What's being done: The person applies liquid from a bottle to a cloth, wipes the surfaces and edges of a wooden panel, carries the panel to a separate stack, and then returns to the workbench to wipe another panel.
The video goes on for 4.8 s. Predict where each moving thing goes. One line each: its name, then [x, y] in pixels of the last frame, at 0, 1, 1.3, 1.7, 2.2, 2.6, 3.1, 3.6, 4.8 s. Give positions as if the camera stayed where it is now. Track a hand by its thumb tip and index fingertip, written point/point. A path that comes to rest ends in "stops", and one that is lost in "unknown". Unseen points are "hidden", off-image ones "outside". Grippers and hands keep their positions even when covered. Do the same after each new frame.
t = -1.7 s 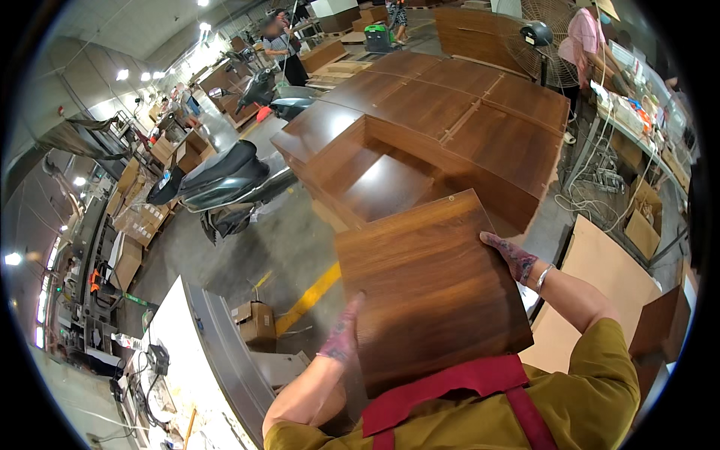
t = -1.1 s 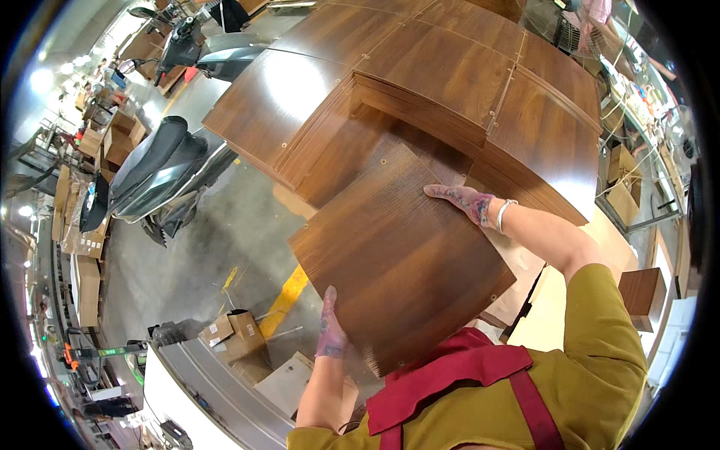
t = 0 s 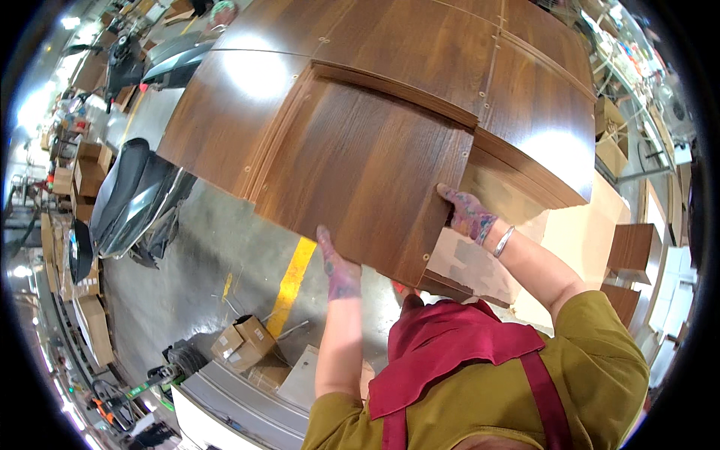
left hand: [319, 228]/[335, 216] [270, 216]/[284, 201] [262, 201]/[274, 182] [397, 274]/[410, 262] [435, 417]/[431, 406] outside unknown
right hand: [438, 190]/[432, 193] [449, 180]/[443, 189] [446, 177]/[440, 187] [429, 202]/[426, 209] [483, 319]/[484, 319] [443, 418]/[443, 415] outside outside outside

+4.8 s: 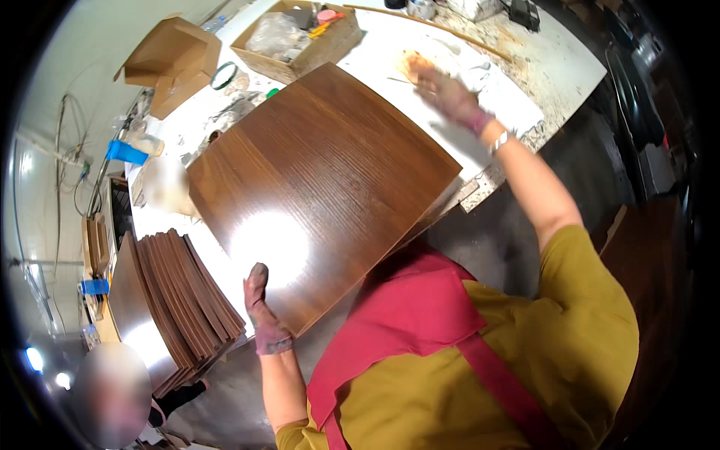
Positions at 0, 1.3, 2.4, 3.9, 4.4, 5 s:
brown wooden panel: [318, 189] [330, 194] [315, 204] [332, 199] [331, 205] [332, 192]
stained white cloth: [436, 70] [361, 247] [394, 202] [372, 242] [414, 198] [451, 135]
left hand: [254, 277]/[259, 263] [293, 240]/[308, 237] [299, 239]/[304, 226] [309, 194]/[300, 174] [310, 194]/[302, 174] [321, 207]/[317, 188]
right hand: [414, 90]/[412, 70] [336, 284]/[324, 275] [374, 224]/[361, 200] [340, 291]/[333, 286] [373, 255]/[357, 238] [406, 151]/[404, 131]

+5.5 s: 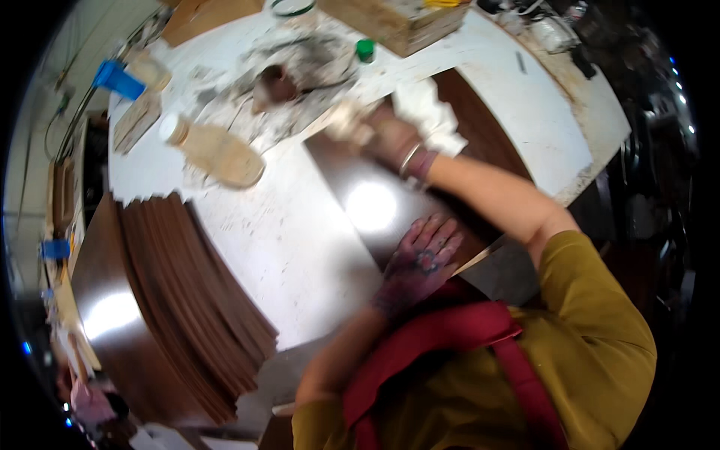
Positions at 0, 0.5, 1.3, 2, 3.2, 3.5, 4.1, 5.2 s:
brown wooden panel: [419, 180] [429, 174] [444, 192] [427, 203] [436, 187] [429, 190] [427, 193] [446, 182]
stained white cloth: [388, 121] [507, 124] [472, 96] [433, 105] [347, 146] [333, 149] [355, 134] [500, 86]
left hand: [455, 270]/[456, 243] [379, 188]/[366, 156] [368, 164]/[350, 136] [407, 216]/[406, 190] [411, 224]/[411, 192] [415, 221]/[415, 189] [422, 220]/[415, 188] [402, 223]/[404, 192]
right hand: [356, 143]/[351, 122] [501, 107]/[508, 99] [450, 90]/[446, 80] [407, 112]/[410, 103] [349, 168]/[326, 156] [329, 170]/[315, 155] [340, 162]/[325, 148] [489, 87]/[485, 75]

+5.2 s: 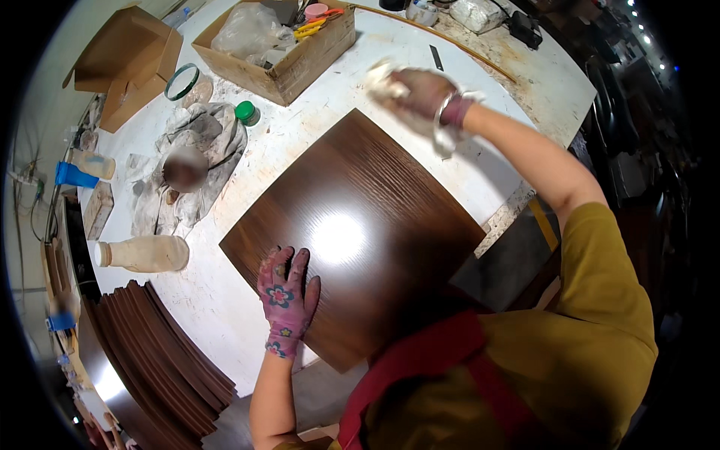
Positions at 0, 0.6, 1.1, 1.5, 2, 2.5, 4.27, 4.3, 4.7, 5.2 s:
brown wooden panel: [352, 231] [355, 243] [360, 253] [353, 250] [363, 370] [321, 224] [335, 237] stops
stained white cloth: [407, 99] [392, 237] [532, 211] [508, 244] [538, 205] [511, 181] [351, 328] [358, 322] [364, 318] [360, 328]
left hand: [312, 281]/[304, 253] [303, 270]/[299, 247] [318, 314]/[312, 292] [336, 344]/[338, 319] [254, 445]/[216, 417] [177, 250]/[189, 239] [291, 261]/[269, 243] stops
right hand: [391, 105]/[388, 91] [361, 274]/[350, 254] [526, 193]/[532, 174] [514, 234]/[509, 207] [565, 192]/[560, 177] [517, 157]/[512, 139] [376, 347]/[354, 353] [385, 340]/[362, 345] [382, 340]/[360, 346] [373, 348]/[368, 347]

